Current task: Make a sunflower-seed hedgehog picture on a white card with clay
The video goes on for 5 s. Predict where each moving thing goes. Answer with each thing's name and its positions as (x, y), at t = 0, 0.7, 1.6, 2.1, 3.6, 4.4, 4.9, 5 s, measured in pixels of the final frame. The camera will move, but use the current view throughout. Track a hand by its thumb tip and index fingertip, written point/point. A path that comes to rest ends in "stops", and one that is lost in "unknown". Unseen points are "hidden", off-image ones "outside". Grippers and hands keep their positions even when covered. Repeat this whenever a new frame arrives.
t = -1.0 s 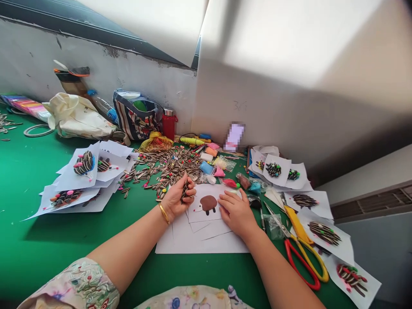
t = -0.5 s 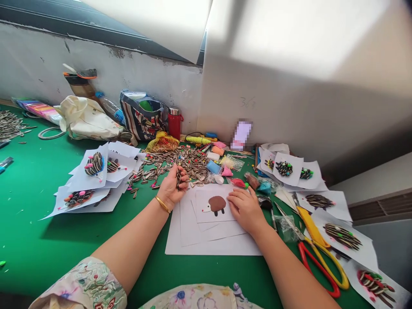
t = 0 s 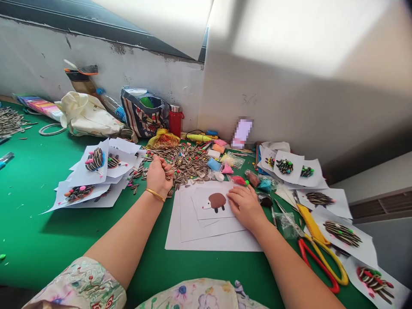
handful of sunflower seeds: (183, 182) (191, 192) (192, 192) (193, 193) (199, 196) (194, 193) stops
left hand: (155, 153)/(162, 161) (189, 172)/(191, 178) (193, 174)/(195, 179) (194, 174)/(196, 180) (202, 178)/(204, 185) (196, 175)/(198, 181) stops
right hand: (231, 200)/(225, 197) (208, 212)/(204, 204) (223, 200)/(219, 201) (216, 200)/(213, 204) (217, 199)/(213, 202) (218, 204)/(216, 207) stops

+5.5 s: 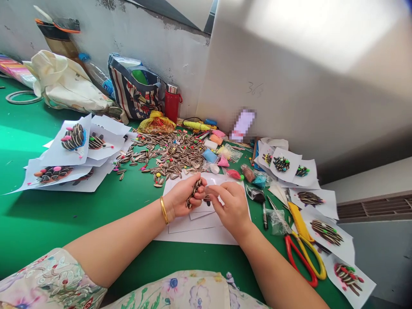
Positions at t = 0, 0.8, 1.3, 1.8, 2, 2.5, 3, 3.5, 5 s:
handful of sunflower seeds: (194, 192) (197, 200) (186, 197) (186, 189) (185, 189) (186, 190) (187, 185) (180, 179) (182, 182)
left hand: (202, 174)/(204, 183) (215, 187)/(208, 195) (206, 176)/(203, 182) (198, 173)/(197, 175) (198, 173)/(196, 175) (199, 173)/(197, 175) (195, 167)/(198, 173) (187, 162)/(191, 161) (189, 164)/(190, 170)
right hand: (212, 194)/(207, 188) (216, 192)/(211, 190) (218, 187)/(216, 189) (210, 190)/(206, 192) (209, 189)/(203, 191) (208, 192)/(202, 192) (214, 188)/(208, 187) (211, 188)/(205, 184) (210, 186)/(206, 188)

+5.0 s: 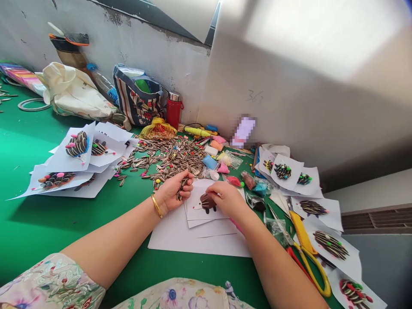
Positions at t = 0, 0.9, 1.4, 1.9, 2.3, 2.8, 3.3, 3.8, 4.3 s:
handful of sunflower seeds: (182, 189) (183, 189) (183, 188) (184, 188) (191, 198) (190, 199) hidden hidden hidden
striped sunflower seed: hidden hidden hidden hidden hidden (205, 188) (207, 194) stops
left hand: (189, 171)/(190, 177) (189, 171)/(191, 177) (189, 171)/(192, 177) (190, 170)/(197, 177) (200, 177)/(203, 192) (206, 185)/(202, 194) (202, 189)/(202, 191) (198, 197)/(202, 201) (198, 199)/(202, 203)
right hand: (210, 193)/(206, 195) (207, 193)/(205, 196) (209, 195)/(206, 199) (207, 190)/(203, 190) (204, 189)/(199, 188) (210, 187)/(207, 190) (210, 191)/(207, 195) stops

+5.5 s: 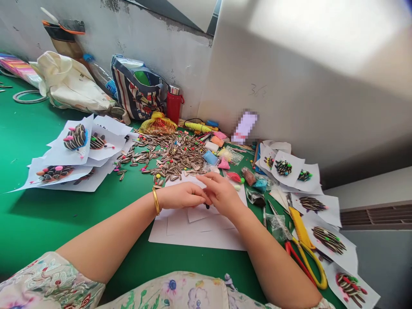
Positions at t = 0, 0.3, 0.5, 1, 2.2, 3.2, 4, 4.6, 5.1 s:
left hand: (204, 202)/(210, 208) (206, 191)/(212, 195) (202, 177)/(207, 180) (192, 167)/(198, 173) (196, 172)/(203, 173) (209, 185)/(202, 190) (206, 180)/(201, 183) stops
right hand: (206, 188)/(196, 179) (212, 183)/(205, 184) (229, 173)/(222, 173) (239, 176)/(233, 170) (224, 185)/(214, 183) (209, 186)/(207, 186) (216, 187)/(212, 189) (213, 188)/(210, 191) (211, 189)/(208, 191)

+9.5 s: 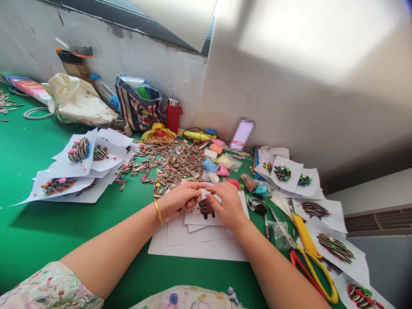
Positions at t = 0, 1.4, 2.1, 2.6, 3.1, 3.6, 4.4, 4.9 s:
left hand: (205, 194)/(210, 188) (208, 192)/(202, 198) (203, 187)/(203, 190) (204, 187)/(202, 189) (204, 187)/(203, 190) (202, 182)/(203, 188) (213, 195)/(204, 203) (207, 189)/(206, 193)
right hand: (208, 194)/(206, 191) (213, 194)/(211, 196) (215, 198)/(213, 201) (212, 199)/(209, 201) (211, 199)/(208, 202) (211, 199)/(210, 200) (213, 197)/(210, 198) (218, 197)/(216, 198)

